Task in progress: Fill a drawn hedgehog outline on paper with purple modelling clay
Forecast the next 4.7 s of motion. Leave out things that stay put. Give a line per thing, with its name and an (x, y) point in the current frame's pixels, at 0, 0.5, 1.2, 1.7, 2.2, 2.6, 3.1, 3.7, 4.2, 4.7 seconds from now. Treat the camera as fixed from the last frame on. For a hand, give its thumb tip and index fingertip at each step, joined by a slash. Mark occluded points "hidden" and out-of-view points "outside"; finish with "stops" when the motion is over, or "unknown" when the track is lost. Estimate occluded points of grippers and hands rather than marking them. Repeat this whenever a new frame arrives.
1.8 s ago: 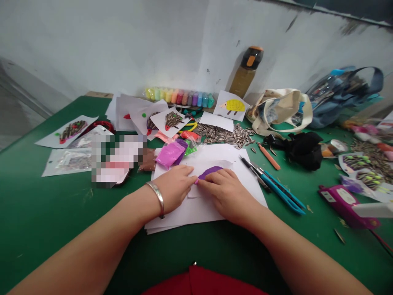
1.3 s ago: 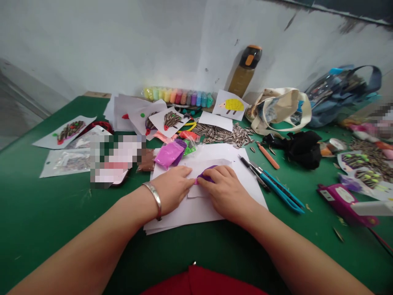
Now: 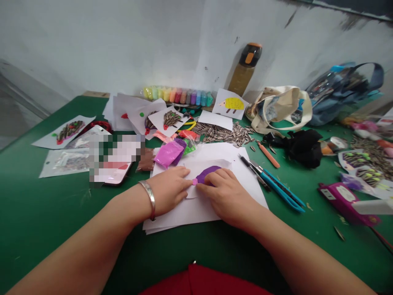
left hand: (188, 191)/(190, 192) (188, 192)/(189, 191) (187, 187)/(183, 193) (186, 184)/(194, 183) (190, 184)/(194, 185) (190, 184)/(195, 185) (189, 187)/(192, 187) (187, 188)/(190, 187) stops

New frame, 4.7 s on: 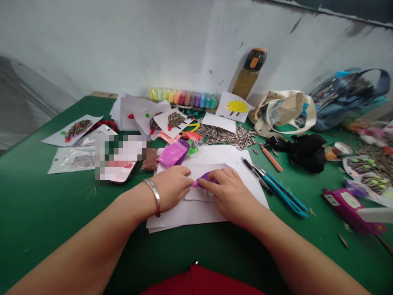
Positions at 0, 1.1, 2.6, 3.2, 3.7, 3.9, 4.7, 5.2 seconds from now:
right hand: (211, 189)/(197, 185) (209, 186)/(196, 181) (206, 195)/(196, 191) (207, 197)/(195, 191) (210, 196)/(197, 191) (209, 194)/(198, 192) (212, 191)/(195, 186) (206, 194)/(196, 192)

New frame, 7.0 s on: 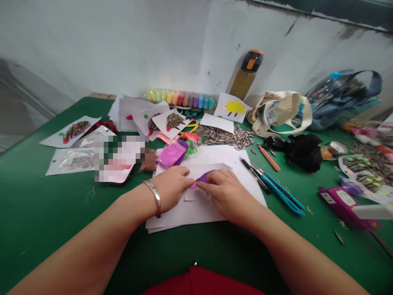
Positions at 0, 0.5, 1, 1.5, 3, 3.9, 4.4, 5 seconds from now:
small paper with purple clay hedgehog: (207, 177) (212, 180) stops
left hand: (190, 185)/(193, 189) (190, 196)/(193, 183) (191, 195)/(197, 178) (190, 195)/(198, 177) (191, 195)/(194, 186) (191, 195)/(198, 180) (191, 195)/(197, 181) (191, 196)/(196, 183)
right hand: (211, 190)/(196, 188) (247, 162)/(239, 164) (234, 180)/(236, 183) (242, 180)/(238, 185) (201, 179)/(198, 184) (196, 176)/(194, 181) (201, 180)/(196, 185) (201, 182)/(198, 186)

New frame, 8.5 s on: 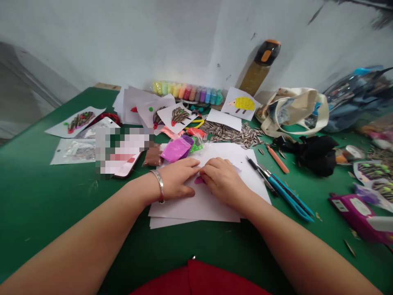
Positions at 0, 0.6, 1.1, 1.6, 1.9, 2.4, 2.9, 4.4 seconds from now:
right hand: (202, 174)/(203, 179) (205, 172)/(204, 177) (205, 173)/(204, 178) (211, 166)/(208, 171) (210, 175)/(204, 179) (208, 179)/(205, 183) stops

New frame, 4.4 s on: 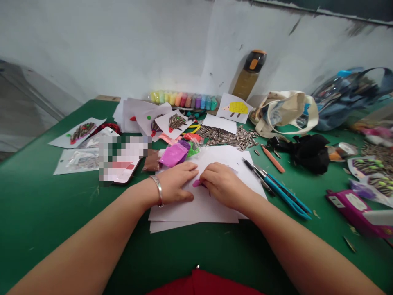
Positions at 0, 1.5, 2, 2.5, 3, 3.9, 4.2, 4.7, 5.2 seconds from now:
right hand: (204, 181)/(202, 184) (203, 182)/(198, 185) (204, 176)/(201, 180) (202, 177)/(198, 181) (202, 176)/(197, 181) (198, 179)/(194, 183) (195, 184)/(194, 186) (196, 182)/(194, 184) (197, 186)/(197, 187)

